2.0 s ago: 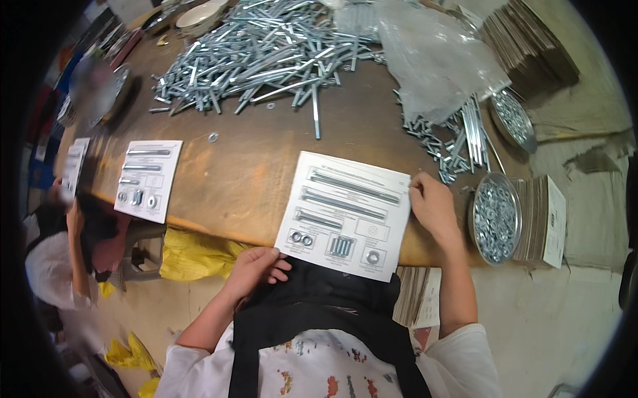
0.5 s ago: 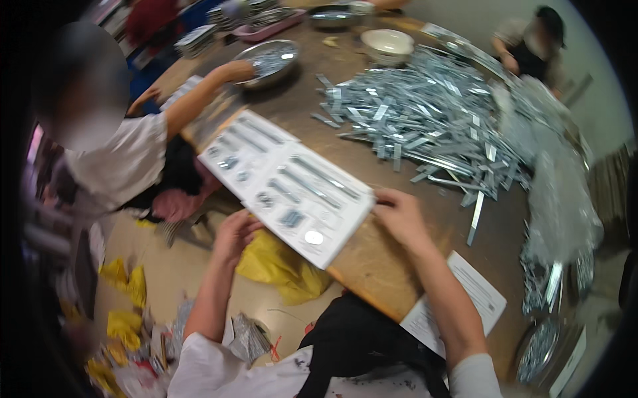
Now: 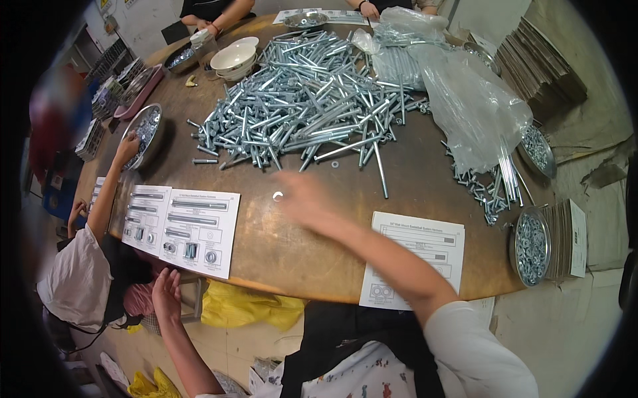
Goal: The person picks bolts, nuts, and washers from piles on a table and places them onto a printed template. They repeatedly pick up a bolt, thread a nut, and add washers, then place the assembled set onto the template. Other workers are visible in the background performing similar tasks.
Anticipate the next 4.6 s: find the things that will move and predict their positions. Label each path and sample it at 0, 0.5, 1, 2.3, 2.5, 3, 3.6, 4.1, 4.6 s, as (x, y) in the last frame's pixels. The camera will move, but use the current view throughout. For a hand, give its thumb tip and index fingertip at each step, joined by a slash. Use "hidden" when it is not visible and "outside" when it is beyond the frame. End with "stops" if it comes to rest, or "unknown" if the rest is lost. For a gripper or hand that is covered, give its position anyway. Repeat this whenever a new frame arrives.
medium-long steel hex bolt: (381, 171) (435, 181) (406, 252) (412, 251) stops
long steel hex bolt: hidden hidden hidden (521, 175) (432, 224) (421, 234) stops
left hand: (164, 269)/(169, 263) (386, 314)/(394, 279) (376, 254)/(378, 241) (364, 237)/(367, 233) (368, 224)/(371, 218) (381, 232)/(381, 223) (379, 230)/(378, 222) (476, 209)/(473, 199) (456, 241)/(456, 234)
right hand: (286, 196)/(281, 176) (443, 203)/(441, 196) (429, 260)/(429, 249) (519, 190)/(519, 185) (455, 231)/(454, 224) (444, 242)/(445, 230) (469, 236)/(472, 225) (478, 245)/(483, 239) (480, 242)/(485, 235)

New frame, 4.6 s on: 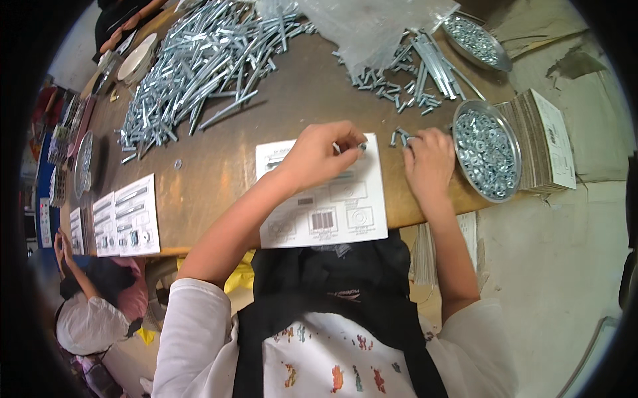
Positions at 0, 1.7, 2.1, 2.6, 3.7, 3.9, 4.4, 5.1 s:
bunch of small screws: (384, 145) (328, 223) (324, 219) stops
short steel hex bolt: hidden hidden hidden (159, 146) (288, 202) stops
left hand: (357, 155)/(358, 147) (328, 235)/(327, 204) (325, 232)/(327, 200) (169, 145)/(163, 143) (279, 218)/(272, 202) (279, 219)/(272, 204) (242, 174)/(243, 172) (240, 172)/(242, 171)
right hand: (408, 152)/(412, 142) (347, 216)/(345, 208) (339, 212)/(336, 208) (365, 193)/(359, 179) (314, 204)/(312, 198) (316, 203)/(314, 199) (300, 78)/(296, 69) (281, 80)/(283, 70)

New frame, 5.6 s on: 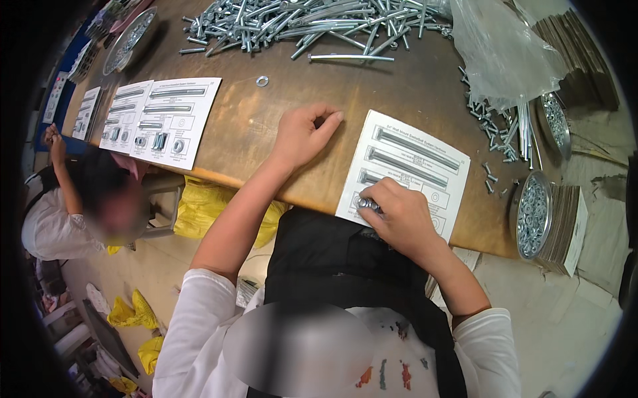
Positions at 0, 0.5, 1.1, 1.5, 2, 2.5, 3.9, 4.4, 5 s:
stack of steel washers: hidden hidden hidden (521, 201) (487, 206) (472, 220) (426, 221) hidden hidden
few steel washers: hidden hidden hidden hidden (498, 212) (482, 227) (413, 291) (543, 221) hidden
left hand: (338, 118)/(336, 116) (320, 117)/(320, 118) (315, 103)/(318, 107) (437, 151)/(437, 152) (501, 192)/(508, 199) (495, 207)/(501, 214) (438, 282)/(436, 297) (556, 207)/(552, 212) (390, 225)/(402, 196)
right hand: (365, 209)/(369, 198) (513, 206)/(518, 199) (512, 203)/(517, 197) (529, 195)/(528, 195) (498, 215)/(510, 202) (494, 235)/(514, 204) (431, 229)/(436, 213) (477, 231)/(483, 224) (419, 223)/(423, 203)

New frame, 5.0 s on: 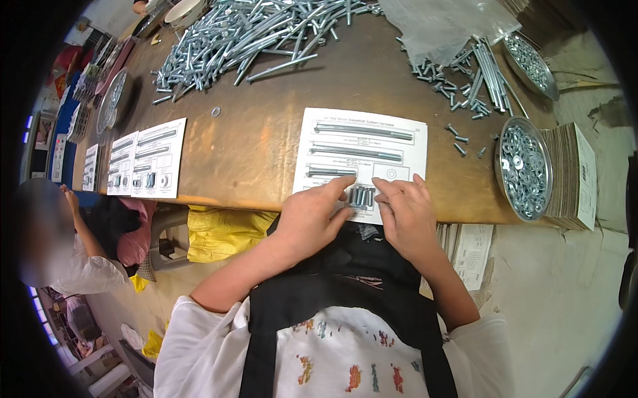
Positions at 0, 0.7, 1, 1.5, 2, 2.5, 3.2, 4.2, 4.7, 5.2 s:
printed hardware template card: (360, 166) (362, 166) (350, 174) (251, 161) (226, 157) (216, 156) (209, 161) (150, 161) stops
medium-long steel hex bolt: (356, 152) (356, 152) (340, 160) (239, 152) (210, 144) (203, 144) (196, 149) (145, 155) stops
long steel hex bolt: (364, 131) (364, 131) (353, 140) (248, 130) (221, 124) (212, 125) (205, 132) (150, 140) stops
bunch of small screws: (362, 197) (362, 197) (345, 208) (243, 191) (215, 180) (208, 179) (204, 185) (143, 183) stops
short steel hex bolt: (331, 173) (331, 173) (316, 181) (218, 173) (194, 164) (187, 164) (182, 171) (136, 169) stops
pair of steel hex nuts: (315, 195) (315, 195) (297, 205) (206, 194) (183, 184) (177, 184) (172, 189) (131, 184) stops
stack of steel washers: hidden (400, 205) (391, 213) (287, 190) (255, 178) (244, 176) (232, 184) (154, 183) stops
left hand: (349, 212)/(353, 180) (293, 213)/(291, 205) (283, 217)/(285, 211) (202, 212)/(205, 202) (167, 212)/(180, 196) (165, 211)/(175, 195) (169, 211)/(175, 198) (133, 202)/(131, 191) (334, 194)/(342, 161) (367, 199)/(369, 162)
right hand: (382, 204)/(377, 181) (434, 132)/(431, 129) (422, 138)/(419, 135) (317, 111)/(314, 111) (293, 105)/(291, 101) (279, 105)/(277, 101) (265, 114)/(268, 114) (192, 139)/(189, 127) (489, 89)/(491, 86) (496, 99)/(492, 91)

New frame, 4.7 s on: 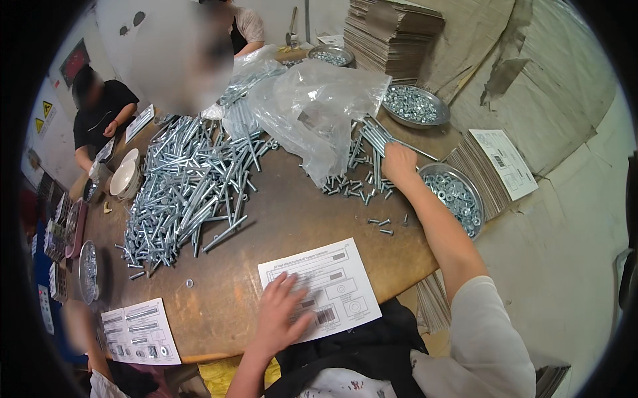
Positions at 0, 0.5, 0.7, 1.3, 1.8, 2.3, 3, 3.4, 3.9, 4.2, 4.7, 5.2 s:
long steel hex bolt: hidden (374, 149) (305, 245) (302, 264) stops
medium-long steel hex bolt: (225, 234) (225, 234) (225, 234) (225, 234) (310, 282) (303, 285) stops
short steel hex bolt: hidden hidden hidden hidden hidden hidden (227, 278) (296, 305) stops
pair of steel hex nuts: hidden hidden hidden hidden hidden hidden hidden hidden hidden hidden (278, 146) (269, 222)
left hand: (310, 316)/(303, 291) (336, 306)/(323, 279) (317, 297)/(314, 290) (241, 254)/(235, 245) (293, 296)/(291, 285) (278, 298)/(274, 289) (234, 285)/(231, 278) (297, 313)/(292, 302) (287, 317)/(281, 306) (267, 284)/(265, 276) (253, 234)/(253, 235) (259, 233)/(254, 225)
right hand: (387, 158)/(387, 155) (393, 171)/(387, 165) (347, 245)/(342, 238) (342, 247)/(337, 239) (339, 273)/(333, 267) (342, 272)/(336, 268) (341, 261)/(336, 258) (315, 308)/(310, 300) (311, 305)/(306, 299) (320, 224)/(313, 214) (273, 152)/(272, 139) (280, 228)/(270, 228)

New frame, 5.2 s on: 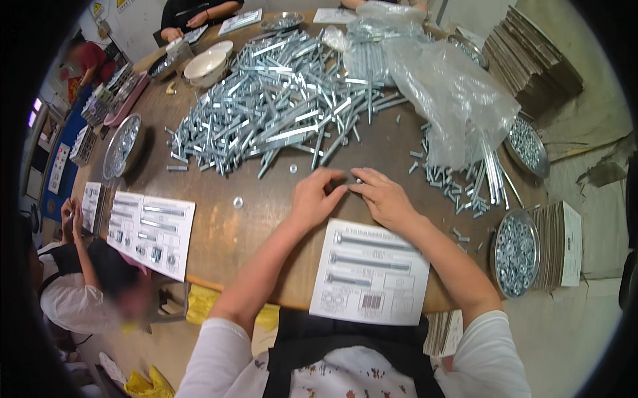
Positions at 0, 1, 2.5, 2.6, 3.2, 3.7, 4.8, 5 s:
pair of steel hex nuts: (358, 181) (394, 205) (392, 203) (393, 202) (403, 197) (337, 296) hidden hidden
small cluster of hex nuts: (352, 183) (375, 205) (367, 204) stops
bunch of small screws: (461, 239) (461, 239) (461, 239) (461, 239) (461, 239) (461, 239) (411, 289) (381, 302)
left hand: (343, 187)/(340, 176) (372, 212)/(368, 198) (363, 209)/(367, 191) (363, 208)/(367, 189) (319, 234)/(322, 221) (324, 305)/(327, 292) (388, 281)/(386, 272) (370, 311)/(366, 303)
right hand: (366, 193)/(355, 187) (392, 208)/(394, 190) (390, 206)/(392, 199) (390, 205)/(392, 198) (400, 203)/(403, 194) (337, 302)/(337, 291) (418, 289)/(415, 280) (385, 300)/(382, 292)

